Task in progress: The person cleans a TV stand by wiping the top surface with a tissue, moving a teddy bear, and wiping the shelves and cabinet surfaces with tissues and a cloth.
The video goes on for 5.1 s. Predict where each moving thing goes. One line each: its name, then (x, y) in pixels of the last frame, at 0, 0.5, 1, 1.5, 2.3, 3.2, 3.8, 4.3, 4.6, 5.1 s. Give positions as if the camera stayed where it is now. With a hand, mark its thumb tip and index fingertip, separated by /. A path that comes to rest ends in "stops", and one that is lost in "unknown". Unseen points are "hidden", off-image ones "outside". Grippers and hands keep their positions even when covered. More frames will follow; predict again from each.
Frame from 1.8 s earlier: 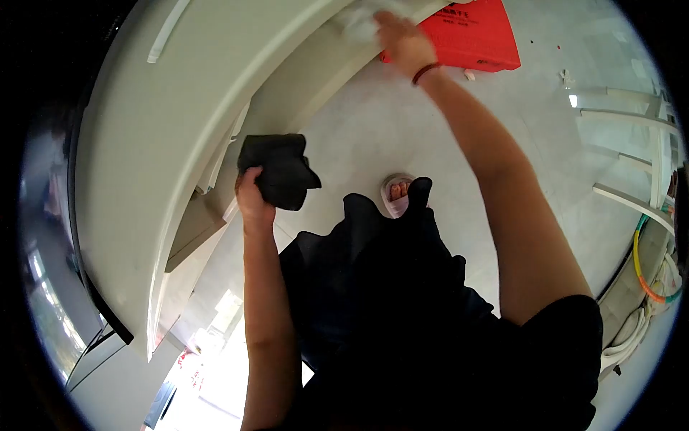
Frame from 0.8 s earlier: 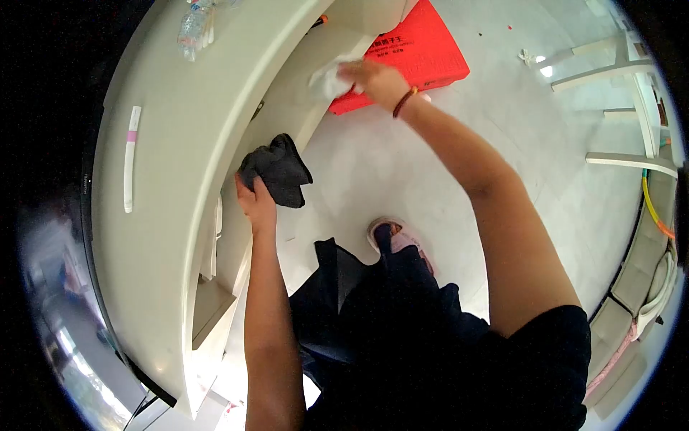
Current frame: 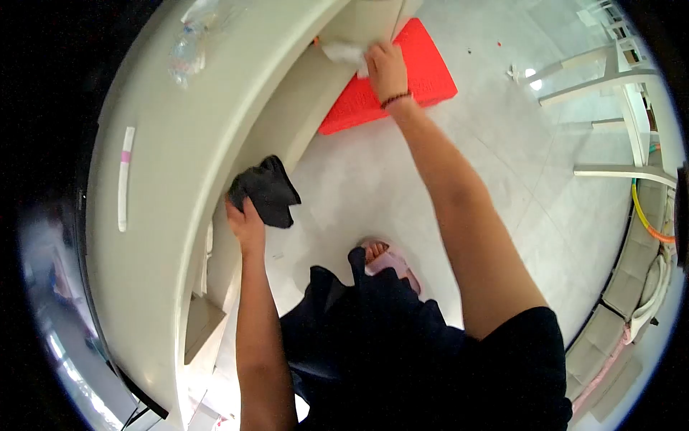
white tissue: (347, 53) (383, 52) (328, 50) (305, 50) (349, 72) (309, 119) (243, 174) (223, 253) (221, 247) (232, 234)
dark grey cloth: (266, 192) (268, 190) (267, 190) (267, 190) (267, 190) (269, 225) (261, 289) (259, 292) (259, 297) (249, 293)
left hand: (244, 196)/(235, 188) (246, 194)/(239, 183) (244, 195)/(239, 186) (246, 198)/(238, 188) (248, 197)/(239, 184) (248, 230)/(245, 219) (246, 296)/(251, 283) (243, 299)/(248, 287) (244, 303)/(250, 291) (235, 300)/(240, 286)
right hand: (369, 56)/(368, 53) (386, 56)/(390, 54) (333, 63)/(326, 53) (310, 66)/(298, 47) (353, 77)/(353, 69) (317, 131)/(308, 123) (255, 172)/(246, 165) (233, 243)/(226, 241) (241, 244)/(231, 243) (250, 232)/(241, 229)

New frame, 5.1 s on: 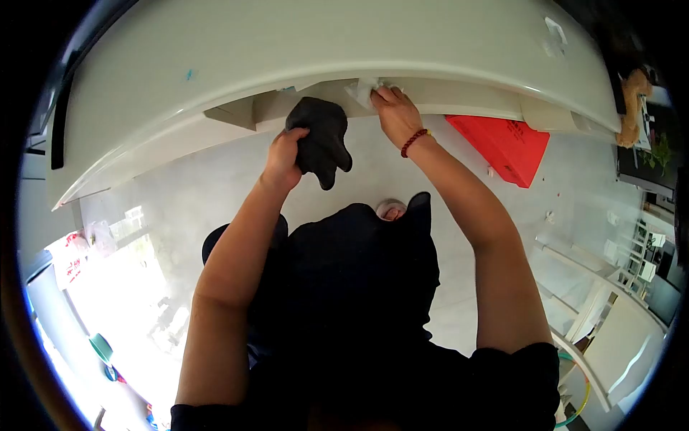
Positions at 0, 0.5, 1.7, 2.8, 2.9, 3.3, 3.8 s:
white tissue: (365, 89) (364, 87) (308, 96) (416, 116) (394, 117) (287, 131) (366, 122)
dark grey cloth: (320, 138) (330, 143) (322, 152) (299, 160) (295, 160) (276, 166) (285, 163)
left hand: (304, 128)/(314, 125) (318, 134)/(325, 132) (310, 139)/(316, 136) (286, 149)/(290, 149) (281, 149)/(286, 148) (260, 158)/(265, 157) (269, 155)/(273, 154)
right hand: (382, 105)/(374, 95) (380, 97)/(375, 88) (323, 111)/(315, 103) (421, 114)/(426, 106) (399, 115)/(401, 106) (297, 132)/(292, 122) (368, 126)/(372, 123)

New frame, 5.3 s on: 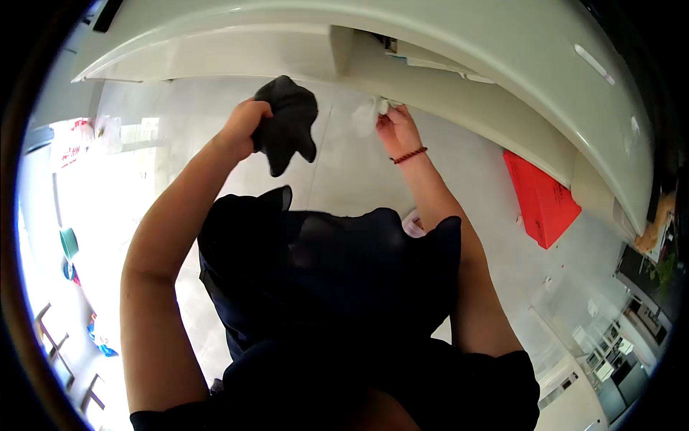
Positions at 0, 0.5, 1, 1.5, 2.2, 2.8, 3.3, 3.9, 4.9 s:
white tissue: (371, 112) (266, 100) (203, 105) (235, 79) (146, 84) (144, 83) (224, 72) (161, 85) (204, 71)
dark grey cloth: (286, 122) (249, 165) (218, 146) (115, 80) (139, 60) (140, 63) (123, 75) (126, 68) (136, 64)
left hand: (271, 113)/(279, 106) (236, 117)/(255, 130) (211, 109)/(225, 105) (244, 78)/(252, 71) (144, 82)/(148, 72) (140, 85)/(147, 74) (221, 70)/(234, 63) (173, 85)/(172, 79) (208, 82)/(208, 80)
right hand: (384, 104)/(383, 96) (274, 102)/(268, 91) (208, 145)/(200, 91) (115, 49)/(90, 60) (140, 39)/(122, 40) (138, 46)/(125, 39) (123, 49)/(106, 53) (123, 41)/(111, 41) (130, 36)/(119, 35)

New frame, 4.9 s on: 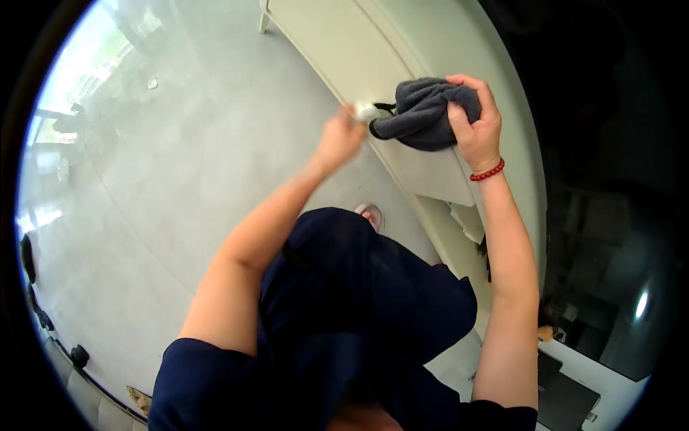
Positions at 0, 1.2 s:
white tissue: (365, 112) (278, 39)
dark grey cloth: (426, 113) (336, 45)
left hand: (363, 125)/(357, 118) (264, 37)/(279, 23)
right hand: (455, 103)/(453, 83) (352, 81)/(334, 72)

